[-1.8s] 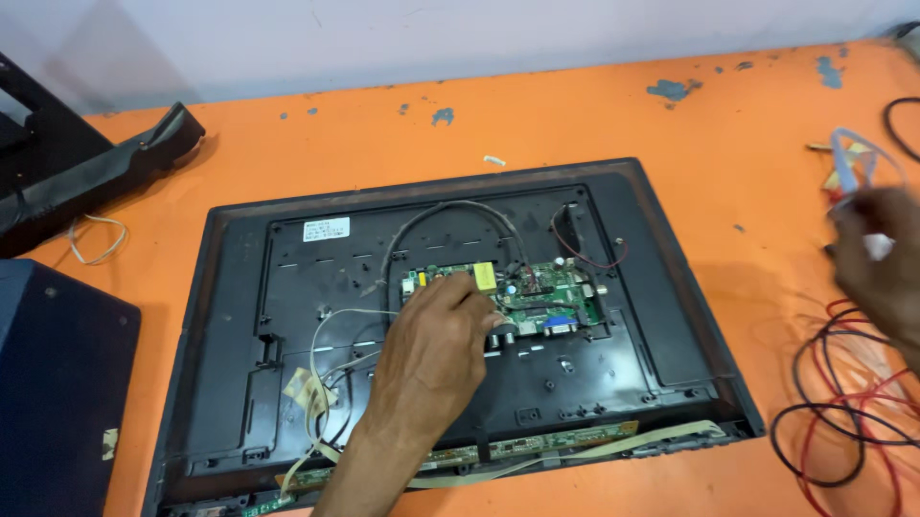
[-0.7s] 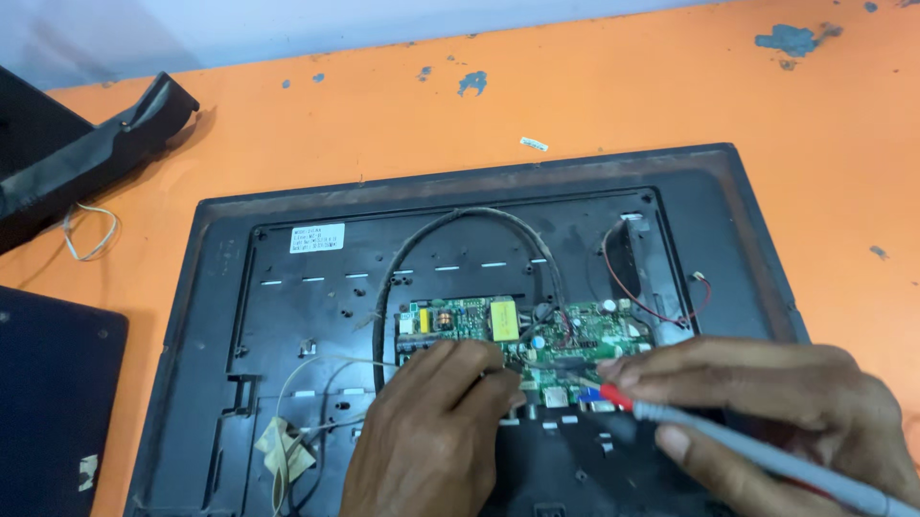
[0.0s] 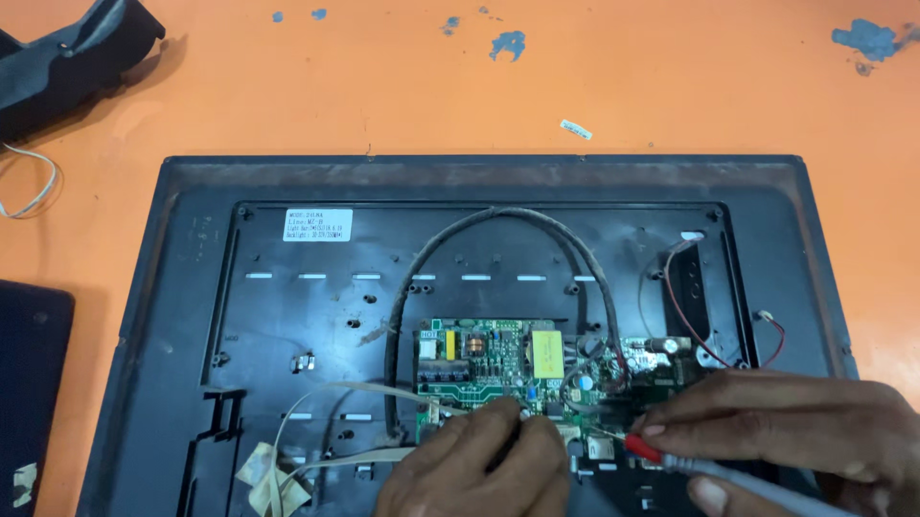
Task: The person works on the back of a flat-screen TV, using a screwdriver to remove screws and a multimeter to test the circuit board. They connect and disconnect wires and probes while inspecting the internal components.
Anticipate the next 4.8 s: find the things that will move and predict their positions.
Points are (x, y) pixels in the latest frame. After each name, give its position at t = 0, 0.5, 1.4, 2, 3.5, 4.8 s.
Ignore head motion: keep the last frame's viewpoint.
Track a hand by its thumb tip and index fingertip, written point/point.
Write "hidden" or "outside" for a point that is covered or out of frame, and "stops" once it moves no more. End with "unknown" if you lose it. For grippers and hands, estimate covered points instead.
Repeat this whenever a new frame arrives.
red and grey multimeter probe: (755, 485) (644, 487) (721, 493) (752, 484) (772, 449) (790, 430)
off-white ribbon cable: (345, 386) (338, 430) (343, 432) (365, 404) (367, 384) (393, 416)
left hand: (541, 476)/(536, 463) (547, 485)/(531, 471) (526, 472)/(520, 468) (562, 470)/(561, 445) (567, 464)/(576, 415) (600, 441)/(610, 439)
right hand: (689, 468)/(649, 445) (699, 508)/(634, 468) (716, 485)/(656, 467) (664, 471)/(646, 449) (650, 456)/(619, 423) (678, 451)/(654, 427)

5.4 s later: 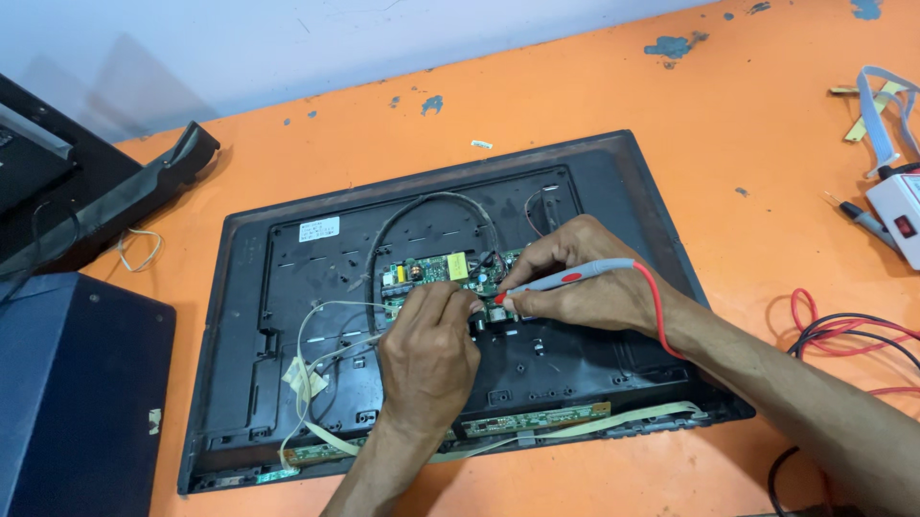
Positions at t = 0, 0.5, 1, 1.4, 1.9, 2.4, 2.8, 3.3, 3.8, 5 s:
red and grey multimeter probe: (569, 277) (558, 290) (563, 291) (557, 310) (581, 273) (565, 281) (573, 302) (568, 302) (550, 279) (475, 225)
off-white ribbon cable: (342, 303) (338, 305) (339, 307) (339, 304) (311, 309) (330, 407) (495, 372) (375, 436) (334, 429) (307, 380)
left hand: (462, 315)/(471, 299) (456, 315)/(468, 300) (455, 316)/(468, 299) (455, 312)/(467, 296) (435, 319)/(439, 314) (455, 362)/(450, 363) (479, 394)/(477, 396) (478, 398)/(475, 403) (465, 379)/(459, 378) (439, 340)/(432, 340)
right hand: (511, 305)/(503, 296) (512, 310)/(502, 298) (511, 312)/(500, 301) (508, 320)/(499, 301) (513, 297)/(500, 282) (498, 316)/(486, 305) (509, 335)/(500, 334) (499, 342)/(495, 336) (481, 327)/(477, 321) (449, 298)/(449, 294)

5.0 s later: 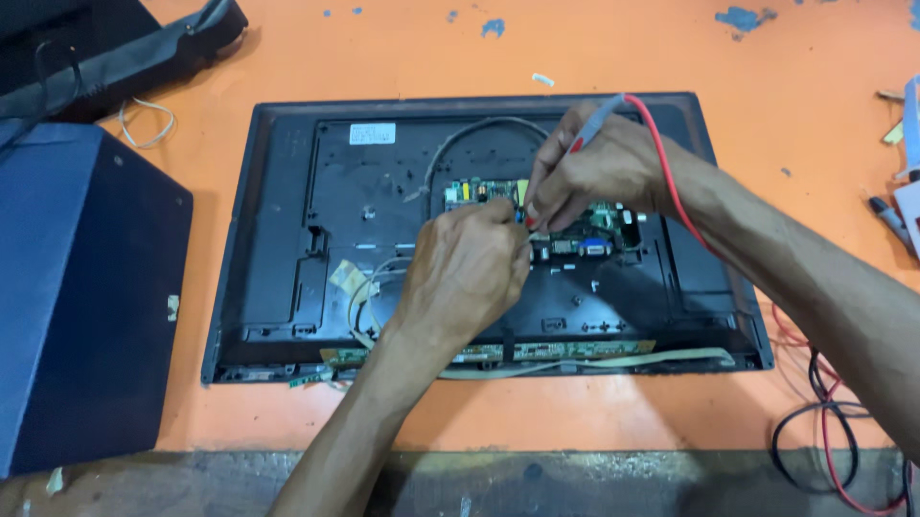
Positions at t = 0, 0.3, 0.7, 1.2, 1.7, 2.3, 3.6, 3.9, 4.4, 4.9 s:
red and grey multimeter probe: (579, 141) (572, 145) (581, 146) (564, 133) (573, 126) (583, 120) (581, 159) (593, 153) (587, 143) (567, 128)
off-white ribbon cable: (378, 270) (381, 265) (374, 271) (389, 260) (400, 252) (405, 248) (375, 254) (376, 279) stops
left hand: (520, 250)/(511, 250) (523, 244)/(517, 233) (508, 248)/(511, 234) (537, 241)/(525, 233) (519, 247)/(526, 236) (524, 237)/(527, 228) (505, 248)/(500, 235) (504, 259)/(501, 250) (493, 258)/(498, 254) (490, 255)/(495, 256)
right hand: (535, 211)/(531, 209) (538, 204)/(533, 205) (537, 211)/(528, 209) (543, 196)/(533, 210) (544, 197)/(537, 206) (550, 188)/(541, 202) (535, 210)/(534, 204) (523, 201)/(531, 200) (522, 179)/(535, 197) (512, 182)/(524, 194)

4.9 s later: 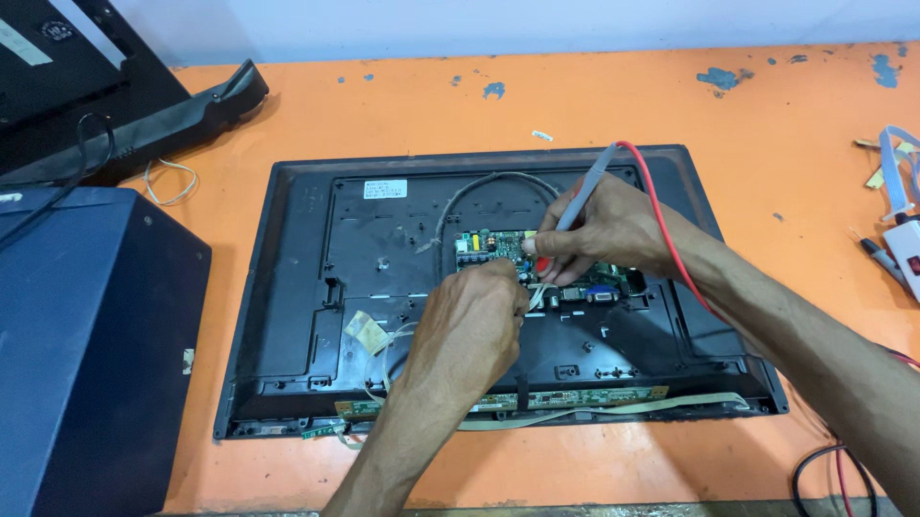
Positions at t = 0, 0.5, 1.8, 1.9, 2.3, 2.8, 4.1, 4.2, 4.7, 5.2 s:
red and grey multimeter probe: (579, 198) (576, 217) (586, 218) (589, 219) (585, 213) (584, 217) (819, 257) (827, 273) (789, 296) (789, 296)
off-white ribbon cable: (395, 336) (394, 332) (414, 306) (415, 303) (403, 296) (427, 325) (402, 293) (402, 296) (463, 424) (431, 352)
left hand: (510, 315)/(514, 316) (510, 317)/(515, 314) (530, 310)/(532, 281) (530, 308)/(532, 281) (521, 303)/(529, 282) (531, 305)/(538, 301) (531, 277)/(536, 266) (517, 279)/(529, 262) (540, 277)/(551, 261) (493, 265)/(496, 248)
right hand: (529, 246)/(540, 256) (527, 257)/(540, 266) (535, 251)/(548, 264) (535, 250)/(548, 265) (539, 247)/(553, 260) (540, 250)/(559, 263) (806, 262)/(802, 249) (836, 282)/(836, 270) (558, 301)/(560, 284) (553, 291)/(565, 289)

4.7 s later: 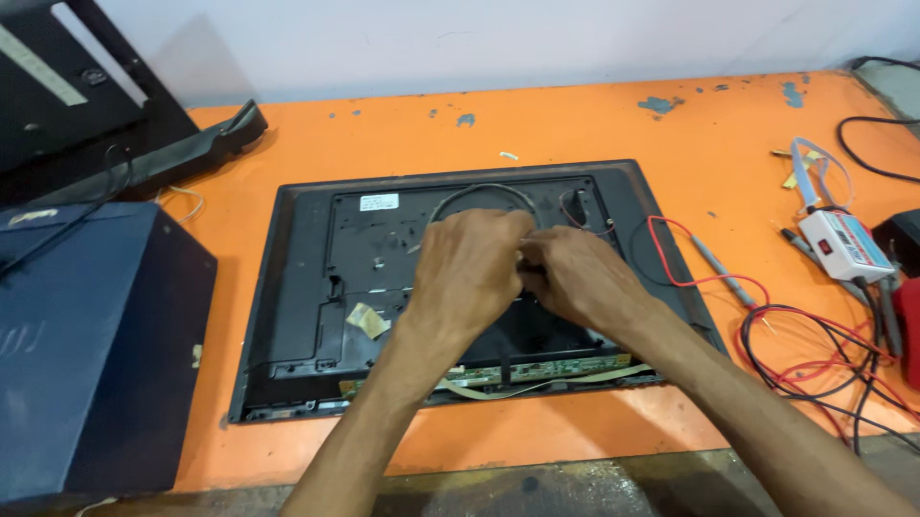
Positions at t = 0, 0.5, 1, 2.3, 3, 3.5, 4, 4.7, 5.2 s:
red and grey multimeter probe: (722, 270) (722, 270) (722, 270) (722, 270) (722, 270) (722, 270) (815, 223) (618, 224) (598, 249)
off-white ribbon cable: (448, 385) (419, 329) (444, 337) (472, 347) (458, 346) (488, 363) (485, 425) (430, 377) (421, 365)
left hand: (506, 255)/(514, 241) (468, 247)/(470, 235) (446, 325)/(441, 272) (468, 327)/(450, 282) (458, 326)/(441, 279) (506, 295)/(503, 266) (519, 295)/(516, 283) (516, 306)/(513, 290) (525, 290)/(510, 283)
right hand: (525, 279)/(525, 266) (521, 274)/(531, 272) (541, 274)/(530, 267) (546, 284)/(519, 266) (569, 264)/(542, 249) (742, 273)/(738, 260) (779, 214)/(787, 214) (586, 236)/(590, 227) (559, 266)/(573, 252)

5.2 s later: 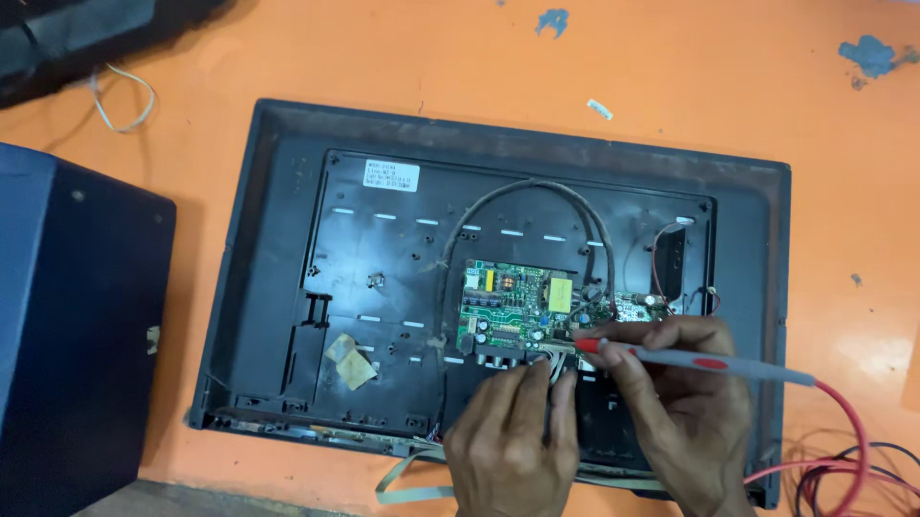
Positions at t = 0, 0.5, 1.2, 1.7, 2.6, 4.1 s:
red and grey multimeter probe: (697, 360) (673, 371) (675, 365) (640, 385) (639, 346) (668, 347)
left hand: (562, 377)/(543, 361) (557, 394)/(547, 378) (557, 393)/(549, 378) (553, 389)/(543, 373) (552, 384)/(538, 364) (540, 385)/(538, 365)
right hand: (623, 352)/(653, 337) (600, 369)/(616, 362) (603, 367)/(620, 359) (580, 376)/(590, 366) (588, 363)/(597, 352) (600, 357)/(610, 351)

